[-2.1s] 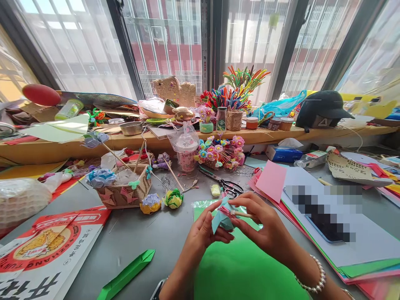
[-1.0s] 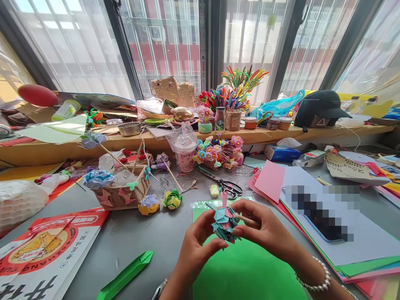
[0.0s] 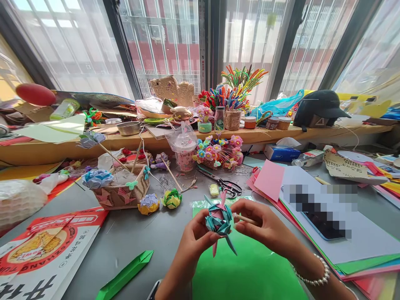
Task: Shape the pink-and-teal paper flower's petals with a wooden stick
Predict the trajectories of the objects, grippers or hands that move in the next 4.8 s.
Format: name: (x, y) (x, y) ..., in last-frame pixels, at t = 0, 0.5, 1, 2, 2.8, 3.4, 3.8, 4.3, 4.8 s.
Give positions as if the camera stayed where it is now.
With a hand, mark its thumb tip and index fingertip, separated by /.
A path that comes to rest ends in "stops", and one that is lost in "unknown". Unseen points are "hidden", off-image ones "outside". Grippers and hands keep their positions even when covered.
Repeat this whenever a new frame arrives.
pink-and-teal paper flower: (219, 221) (221, 222) (222, 214) (219, 216) (213, 214) (213, 214) (221, 213) (223, 215) (221, 218)
wooden stick: (248, 220) (257, 213) (252, 216) (251, 217) (256, 210) (254, 211) (255, 213) (249, 226) (247, 225)
left hand: (220, 234)/(218, 215) (208, 218)/(225, 231) (226, 230)/(217, 205) (223, 223)/(217, 202) (209, 208)/(213, 203) (210, 210)/(210, 202) (224, 222)/(219, 203) (212, 227)/(219, 219) (210, 224)/(219, 217)
right hand: (234, 225)/(230, 218) (235, 211)/(236, 216) (232, 214)/(238, 223) (232, 216)/(232, 230) (237, 208)/(231, 206) (235, 210)/(229, 208) (232, 214)/(230, 214) (230, 221)/(223, 219) (228, 220)/(220, 224)

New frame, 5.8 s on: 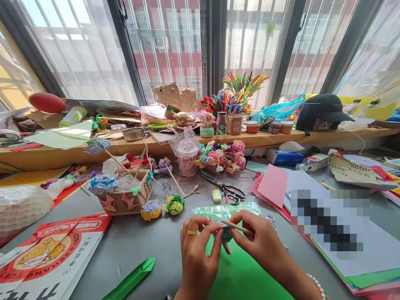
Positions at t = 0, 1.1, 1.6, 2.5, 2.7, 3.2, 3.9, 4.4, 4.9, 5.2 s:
pink-and-teal paper flower: (225, 232) (216, 217) (214, 218) (214, 219) (217, 213) (221, 217) (218, 225) (218, 233) (219, 240) (222, 257)
wooden stick: (249, 232) (252, 245) (249, 244) (247, 243) (250, 236) (254, 223) (253, 231) (251, 232) (246, 232) (251, 230)
left hand: (215, 231)/(222, 228) (215, 217)/(215, 208) (217, 217)/(213, 209) (217, 218)/(209, 208) (208, 215)/(211, 207) (218, 225)/(203, 208) (216, 230)/(229, 226) (215, 228)/(221, 230) (219, 228)/(222, 236) (226, 235)/(228, 247)
right hand: (231, 231)/(228, 232) (239, 239)/(226, 232) (234, 239)/(223, 235) (231, 234)/(227, 244) (235, 228)/(232, 238) (238, 225)/(234, 227) (230, 229)/(229, 233) (226, 231)/(234, 243) (223, 237)/(236, 247) (229, 245)/(224, 237)

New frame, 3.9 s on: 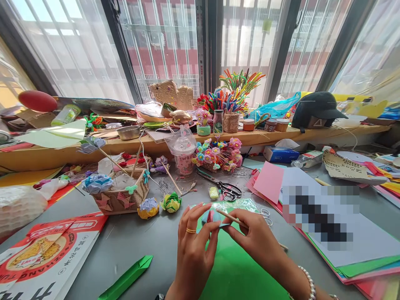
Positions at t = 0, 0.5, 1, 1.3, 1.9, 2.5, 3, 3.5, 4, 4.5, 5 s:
pink-and-teal paper flower: (214, 222) (214, 229) (215, 236) (218, 253) (220, 255) (226, 262) (223, 256) (222, 245) (221, 233) (220, 235) (221, 231)
wooden stick: (248, 227) (246, 228) (241, 228) (245, 226) (245, 231) (246, 230) (245, 230) (247, 233) (254, 246) (253, 252) (256, 246)
left hand: (212, 227)/(225, 223) (211, 225)/(217, 227) (215, 225)/(218, 233) (221, 231)/(223, 243) (219, 236)/(225, 233) (223, 244)/(224, 250) (221, 240)/(222, 246) (216, 238)/(220, 242) (210, 246)/(223, 238) (212, 247)/(221, 236) (211, 254)/(223, 236)
right hand: (226, 226)/(225, 230) (221, 228)/(230, 240) (219, 233)/(232, 243) (224, 241)/(219, 233) (227, 234)/(226, 241) (225, 239)/(225, 236) (228, 240)/(228, 239) (228, 233)/(226, 239) (235, 242)/(221, 237) (244, 251)/(225, 239) (245, 243)/(225, 232)

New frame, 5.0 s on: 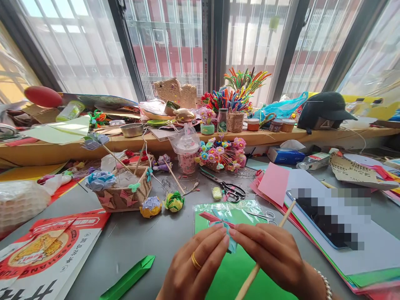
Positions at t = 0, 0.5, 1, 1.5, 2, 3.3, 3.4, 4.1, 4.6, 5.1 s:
pink-and-teal paper flower: (227, 233) (225, 232) (228, 233) (226, 232) (226, 231) (219, 223) (221, 226) (227, 251) (229, 251) (228, 255)
wooden stick: (266, 251) (258, 250) (261, 253) (258, 249) (257, 250) (257, 242) (257, 245) (256, 229) (257, 231) (256, 233)
left hand: (216, 257)/(229, 238) (216, 252)/(228, 234) (217, 250)/(230, 235) (217, 250)/(227, 233) (216, 249)/(227, 232) (214, 246)/(221, 230) (216, 246)/(224, 231) (222, 235)/(228, 234) (223, 237)/(229, 239) (221, 241)/(231, 241)
right hand: (253, 247)/(231, 234) (249, 245)/(229, 234) (248, 246)/(233, 234) (247, 247)/(229, 234) (246, 247)/(228, 234) (230, 241)/(229, 232) (235, 238)/(228, 231) (231, 235)/(226, 234) (233, 233)/(228, 236) (236, 237)/(232, 242)

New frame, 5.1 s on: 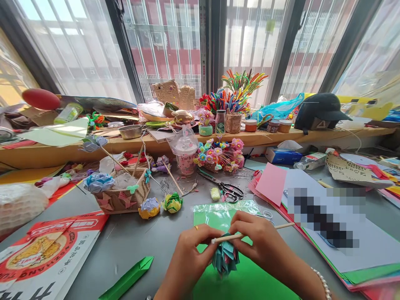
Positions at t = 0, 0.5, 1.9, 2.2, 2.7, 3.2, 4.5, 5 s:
pink-and-teal paper flower: (225, 255) (223, 258) (221, 248) (221, 237) (220, 236) (223, 256) (219, 236) (218, 241)
left hand: (219, 241)/(228, 241) (220, 239)/(225, 243) (220, 235)/(224, 237) (227, 249)/(222, 225) (225, 244)/(223, 226) (224, 272)/(230, 240) (231, 260)/(223, 220) (229, 266)/(224, 232)
right hand: (233, 237)/(230, 242) (230, 239)/(230, 244) (233, 233)/(228, 239) (237, 224)/(229, 226) (236, 231)/(223, 225) (233, 243)/(229, 243) (231, 242)/(234, 248) (227, 245)/(231, 249)

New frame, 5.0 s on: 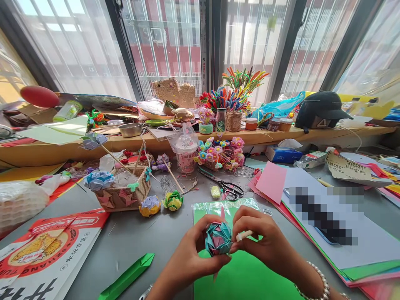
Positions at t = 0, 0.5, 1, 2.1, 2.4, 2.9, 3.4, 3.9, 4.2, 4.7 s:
pink-and-teal paper flower: (219, 238) (218, 239) (219, 240) (215, 229) (216, 230) (219, 236) (220, 238) (219, 237) (220, 239) (219, 240)
wooden stick: (250, 232) (249, 231) (249, 231) (254, 216) (253, 229) (252, 231) (251, 233) (253, 233) (253, 234) (255, 238)
left hand: (229, 262)/(224, 229) (231, 263)/(225, 229) (230, 266)/(227, 232) (229, 241)/(221, 216) (230, 242)/(221, 218) (234, 256)/(227, 228) (236, 256)/(229, 232) (234, 254)/(227, 232) (234, 256)/(228, 238) (234, 260)/(228, 238)
right hand: (228, 242)/(232, 246) (226, 244)/(233, 245) (226, 247)/(232, 247) (250, 215)/(238, 226) (232, 238)/(235, 237) (230, 244)/(231, 244) (231, 247)/(232, 250) (233, 237)/(230, 252) (230, 233)/(229, 251) (231, 257)/(227, 253)

